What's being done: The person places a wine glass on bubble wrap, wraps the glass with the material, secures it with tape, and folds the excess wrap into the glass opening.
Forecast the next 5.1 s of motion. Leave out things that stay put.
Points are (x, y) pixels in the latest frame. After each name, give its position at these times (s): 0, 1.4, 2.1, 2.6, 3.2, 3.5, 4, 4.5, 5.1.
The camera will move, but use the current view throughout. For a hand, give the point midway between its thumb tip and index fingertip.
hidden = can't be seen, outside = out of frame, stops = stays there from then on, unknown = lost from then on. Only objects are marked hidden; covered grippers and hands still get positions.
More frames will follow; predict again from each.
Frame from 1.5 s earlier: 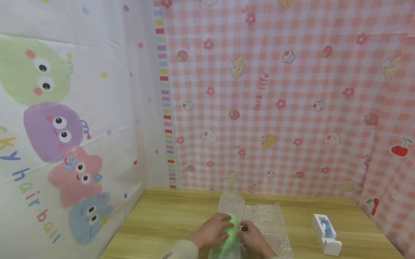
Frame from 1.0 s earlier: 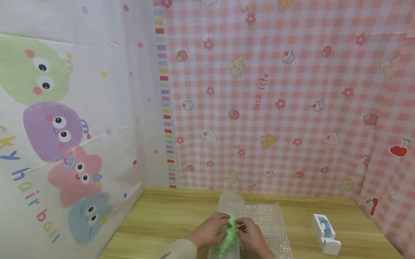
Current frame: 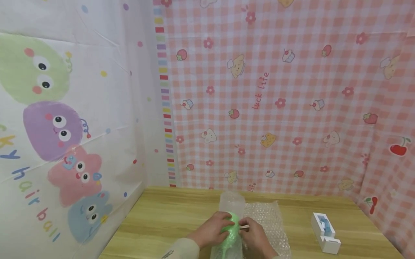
bubble wrap sheet: (250, 229) (251, 229) (250, 229) (244, 227) stops

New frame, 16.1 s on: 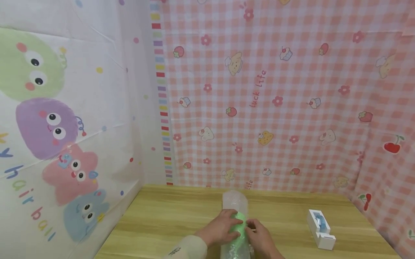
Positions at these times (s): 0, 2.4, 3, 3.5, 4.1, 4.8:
green wine glass: (238, 231) (238, 231) (238, 232) (237, 232) (236, 230) (229, 227)
left hand: (239, 224) (241, 226) (239, 225) (239, 224) (234, 220) (223, 220)

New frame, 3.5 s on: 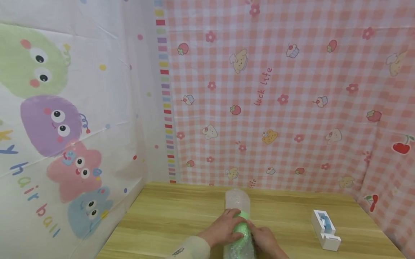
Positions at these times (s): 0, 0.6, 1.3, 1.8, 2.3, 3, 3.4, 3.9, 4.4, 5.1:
green wine glass: (241, 231) (239, 229) (233, 227) stops
left hand: (242, 223) (237, 219) (226, 219) (225, 223) (226, 221) (226, 224) (227, 215) stops
right hand: (247, 225) (247, 222) (240, 218) (236, 217) (233, 217) stops

